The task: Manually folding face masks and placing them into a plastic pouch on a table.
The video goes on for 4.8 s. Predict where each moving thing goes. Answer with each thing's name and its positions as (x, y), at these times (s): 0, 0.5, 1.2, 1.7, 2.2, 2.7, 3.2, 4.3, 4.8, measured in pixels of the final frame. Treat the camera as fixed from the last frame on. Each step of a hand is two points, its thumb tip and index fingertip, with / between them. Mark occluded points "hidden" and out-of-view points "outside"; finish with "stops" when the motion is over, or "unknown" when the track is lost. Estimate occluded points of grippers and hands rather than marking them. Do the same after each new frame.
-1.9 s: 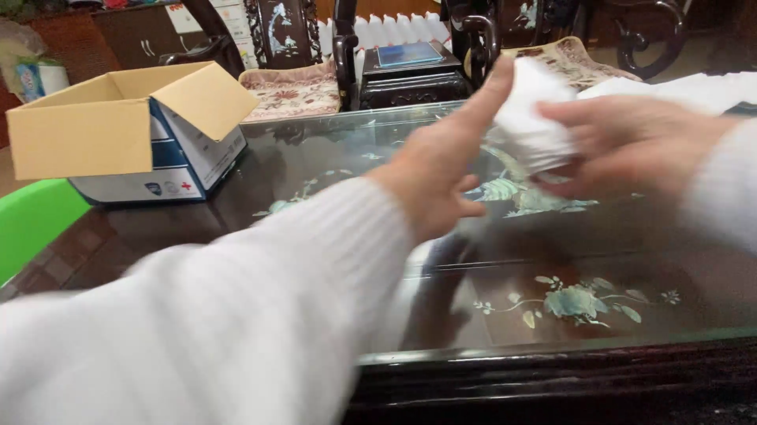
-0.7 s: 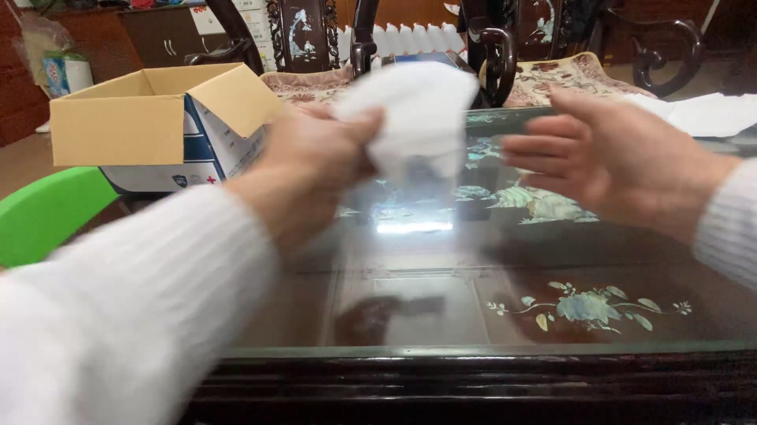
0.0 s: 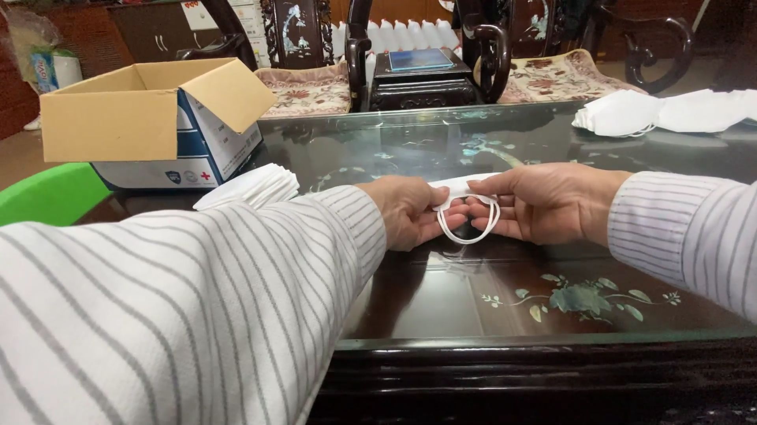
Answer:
blue and white plastic pouch: hidden hidden hidden hidden (667, 161) (623, 185) (523, 199) (523, 210) (531, 207)
white face mask: (461, 187) (452, 168) (452, 200) (450, 202) (453, 202) (454, 200) (469, 206) hidden hidden
left hand: (447, 190)/(451, 203) (442, 198)/(450, 203) (443, 196)/(445, 187) (441, 188)/(430, 197) (443, 197)/(444, 192) (440, 196)/(442, 197) (458, 204)/(459, 197) (499, 215)/(503, 193) (470, 196)/(467, 188)
right hand: (466, 190)/(467, 198) (479, 189)/(471, 193) (609, 134)/(634, 168) unknown

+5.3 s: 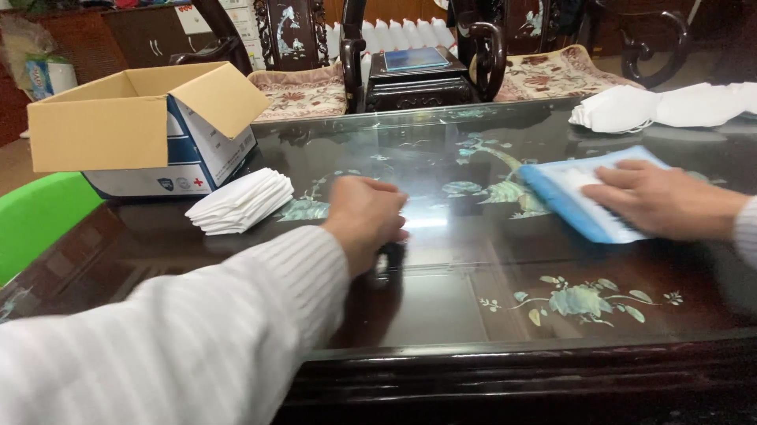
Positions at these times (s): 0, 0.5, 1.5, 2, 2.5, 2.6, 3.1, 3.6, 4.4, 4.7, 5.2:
blue and white plastic pouch: (603, 192) (659, 183) (659, 183) (659, 183) (659, 183) (659, 183) (659, 183) (659, 183) (659, 183) (630, 194) (501, 215)
white face mask: hidden hidden (258, 157) (452, 177) (449, 181) (449, 181) (447, 161) (456, 189) (453, 194) (453, 194) (487, 198)
left hand: (406, 197)/(401, 192) (235, 204)/(194, 209) (233, 145)/(231, 164) (419, 137)/(439, 178) (444, 194)/(437, 203) (445, 194)/(439, 203) (449, 200)/(449, 205) (441, 195)/(446, 185) (439, 194)/(446, 190) (438, 193)/(446, 194) (478, 197)/(481, 196)
right hand: (616, 205)/(587, 191) (635, 184)/(644, 169) (643, 163)/(683, 135) (465, 188)/(460, 194) (462, 199)/(458, 205) (462, 195)/(459, 201) (466, 200)/(460, 203) (469, 182)/(462, 196) (597, 199)/(630, 180) (615, 195)/(627, 200) (517, 174)/(520, 195)

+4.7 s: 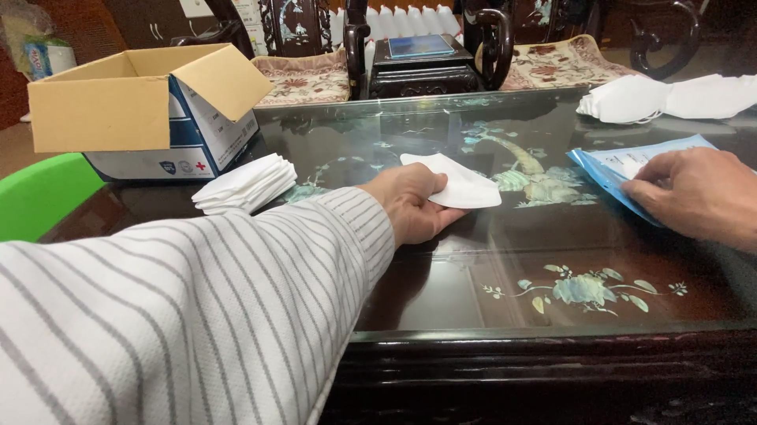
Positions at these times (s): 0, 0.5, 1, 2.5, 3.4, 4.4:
blue and white plastic pouch: (645, 177) hidden (501, 196) (565, 182) (672, 154) (672, 154)
white face mask: (457, 182) (491, 186) hidden hidden hidden hidden
left hand: (441, 181)/(449, 182) (482, 185)/(484, 184) (492, 214)/(482, 211) (408, 190)/(409, 188) (234, 180)/(199, 186) (428, 129)/(427, 158)
right hand: (621, 186)/(632, 192) (523, 162)/(525, 184) (516, 170)/(529, 202) (550, 184)/(549, 169) (649, 171)/(652, 158) (470, 156)/(460, 160)

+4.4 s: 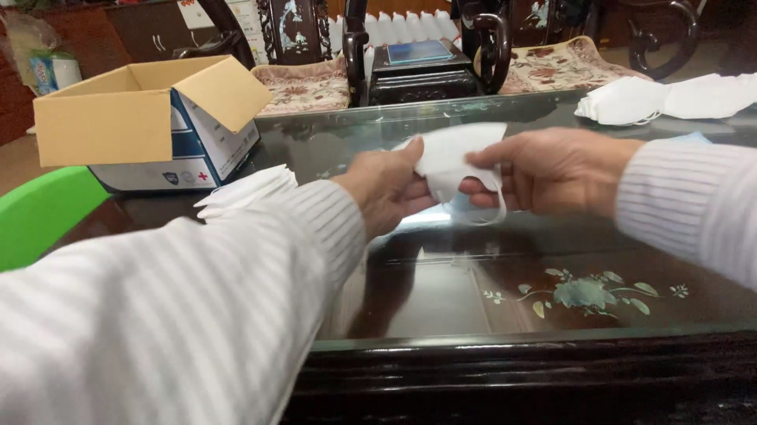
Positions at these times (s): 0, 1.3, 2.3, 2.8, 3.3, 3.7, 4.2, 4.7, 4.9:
blue and white plastic pouch: (684, 139) (684, 139) (635, 167) (524, 184) (514, 200) (524, 198) (530, 195) (518, 187) (587, 180)
white face mask: (455, 156) (453, 179) (453, 186) (480, 180) hidden hidden hidden hidden hidden
left hand: (428, 134)/(428, 162) (426, 174)/(441, 174) (437, 183)/(442, 178) (467, 176)/(460, 179) (504, 207)/(495, 189) (450, 230)/(469, 225) (491, 231)/(484, 215) (386, 204)/(398, 208) (392, 196)/(399, 196)
right hand: (471, 160)/(460, 164) (467, 177)/(459, 186) (620, 182)/(634, 191) (507, 161)/(516, 178) (518, 168)/(526, 147) (523, 169)/(529, 146) (519, 177)/(508, 160) (510, 192)/(514, 165) (589, 177)/(603, 200)

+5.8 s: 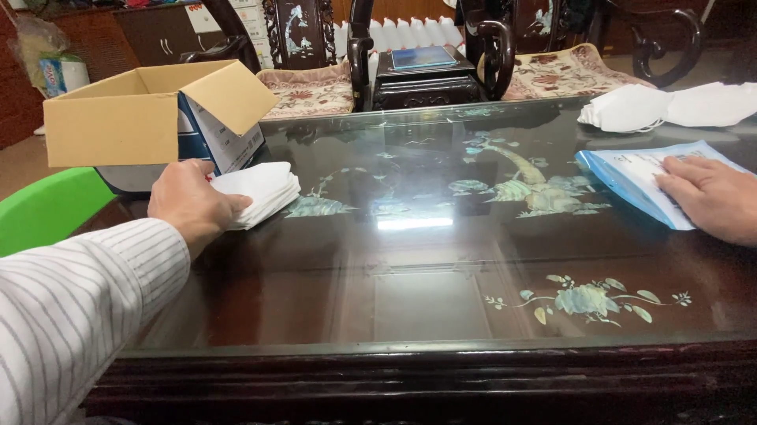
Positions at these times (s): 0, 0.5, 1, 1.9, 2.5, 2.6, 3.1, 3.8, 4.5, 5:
blue and white plastic pouch: (656, 182) (656, 182) (656, 182) (656, 182) (656, 182) (656, 182) (656, 182) (617, 175) (476, 192) (506, 193)
white face mask: (254, 181) (328, 81) (445, 169) (438, 178) (450, 170) (449, 169) (451, 190) (451, 190) (482, 193) hidden
left hand: (249, 205)/(214, 174) (311, 88)/(303, 91) (420, 152)/(430, 180) (429, 186)/(435, 196) (426, 187)/(430, 192) (425, 186)/(429, 190) (438, 171)/(437, 178) (437, 183)/(435, 183) (466, 174)/(461, 178) (487, 201)/(484, 203)
right hand: (659, 176)/(663, 161) (656, 155)/(691, 132) (451, 182)/(449, 187) (449, 174)/(452, 190) (459, 179)/(449, 188) (462, 173)/(448, 183) (496, 150)/(516, 146) (617, 175)/(630, 184) (495, 154)/(500, 171) (519, 168)/(522, 147)

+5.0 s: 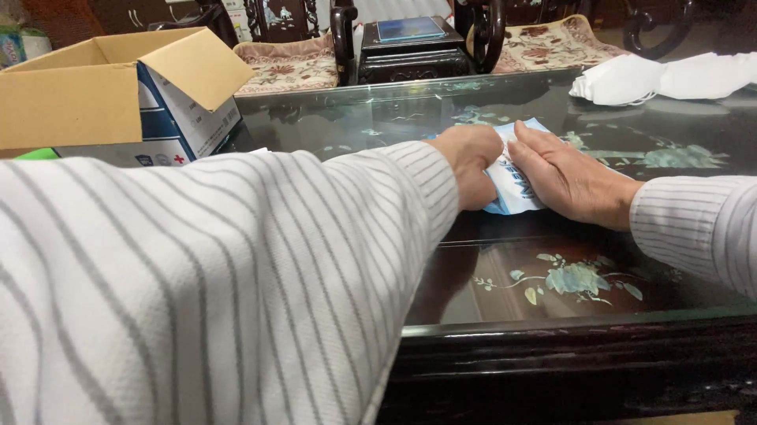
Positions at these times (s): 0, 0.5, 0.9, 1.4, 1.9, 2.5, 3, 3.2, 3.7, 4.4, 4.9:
blue and white plastic pouch: (518, 169) (519, 172) (513, 172) (515, 172) (674, 154) (688, 141) stops
white face mask: hidden hidden hidden hidden hidden hidden (234, 165) (242, 102) (443, 150) (441, 159) (448, 150)
left hand: (479, 181)/(475, 183) (477, 203)/(484, 188) (484, 196)/(489, 179) (429, 185)/(418, 179) (410, 177)/(411, 176) (234, 196)/(187, 193) (234, 192)/(199, 174) (226, 111)/(209, 122) (421, 135)/(424, 154) (427, 166)/(427, 175) (425, 168)/(438, 173)
right hand: (512, 144)/(515, 123) (507, 154)/(494, 137) (500, 157)/(489, 136) (491, 169)/(491, 146) (659, 153)/(659, 156) (659, 154)/(662, 147) (659, 151)/(659, 141) (656, 150)/(667, 137) (457, 150)/(455, 154) (452, 164)/(451, 172) (466, 148)/(452, 163)

